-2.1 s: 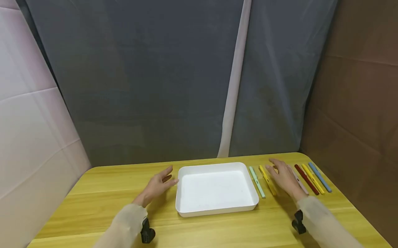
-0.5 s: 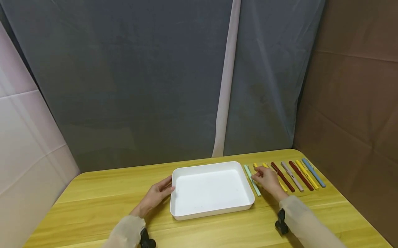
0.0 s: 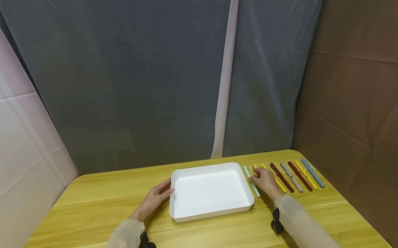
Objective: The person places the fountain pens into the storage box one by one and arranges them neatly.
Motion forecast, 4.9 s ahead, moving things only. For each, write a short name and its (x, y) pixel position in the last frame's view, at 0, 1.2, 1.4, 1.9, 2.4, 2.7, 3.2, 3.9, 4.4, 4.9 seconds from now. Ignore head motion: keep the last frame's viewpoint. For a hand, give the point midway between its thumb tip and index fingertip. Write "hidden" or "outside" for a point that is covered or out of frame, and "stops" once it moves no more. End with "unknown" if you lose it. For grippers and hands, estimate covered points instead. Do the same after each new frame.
mint green fountain pen: (252, 182) (252, 182) (252, 182) (252, 182) (252, 181) (252, 180) (252, 180) (253, 173) (250, 168) (240, 167)
right hand: (242, 174) (241, 176) (241, 176) (241, 176) (241, 177) (241, 177) (242, 177) (243, 170) (240, 165) (230, 164)

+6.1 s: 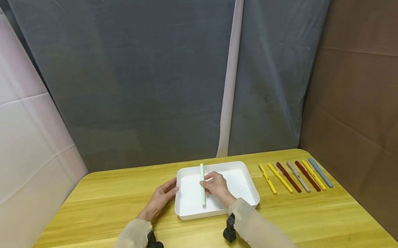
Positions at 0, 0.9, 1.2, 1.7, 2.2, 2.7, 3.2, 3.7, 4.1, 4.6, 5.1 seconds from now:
mint green fountain pen: (203, 185) (188, 193) (187, 194) (185, 195) (183, 196) stops
right hand: (194, 181) (180, 189) (179, 190) (177, 191) (176, 191) (175, 192) (174, 193) (174, 193) (174, 192) (174, 191) (178, 186)

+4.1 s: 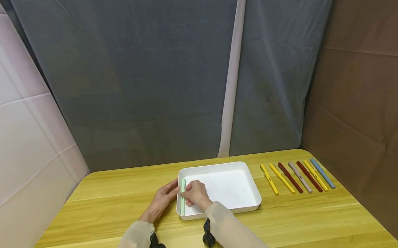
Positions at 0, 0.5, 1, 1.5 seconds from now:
right hand: (175, 192) (176, 191) (179, 187) (192, 174)

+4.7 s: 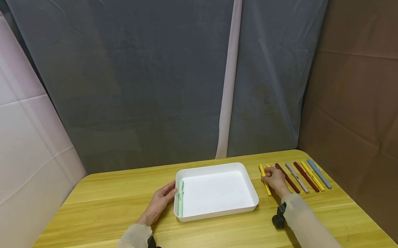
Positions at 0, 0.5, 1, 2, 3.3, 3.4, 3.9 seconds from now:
yellow fountain pen: (265, 180) (265, 180) (264, 180) (264, 179) (257, 166) (255, 165) (245, 164)
right hand: (254, 174) (254, 174) (254, 175) (253, 176) (247, 163) (245, 162) (236, 159)

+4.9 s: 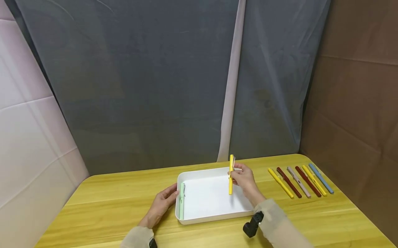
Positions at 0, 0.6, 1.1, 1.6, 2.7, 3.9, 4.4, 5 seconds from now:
yellow fountain pen: (231, 174) (220, 179) (213, 185) (200, 192) (194, 197) (191, 199) stops
right hand: (222, 170) (211, 174) (204, 180) (192, 187) (185, 191) (183, 193) stops

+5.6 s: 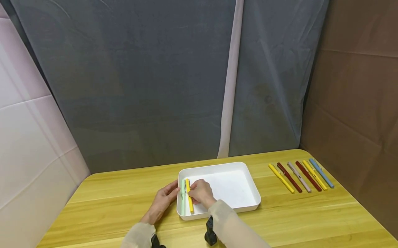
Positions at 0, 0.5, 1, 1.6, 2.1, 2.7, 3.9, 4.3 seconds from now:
right hand: (181, 191) (182, 191) (181, 191) (182, 190) (182, 191) (182, 191) (190, 179) (198, 175)

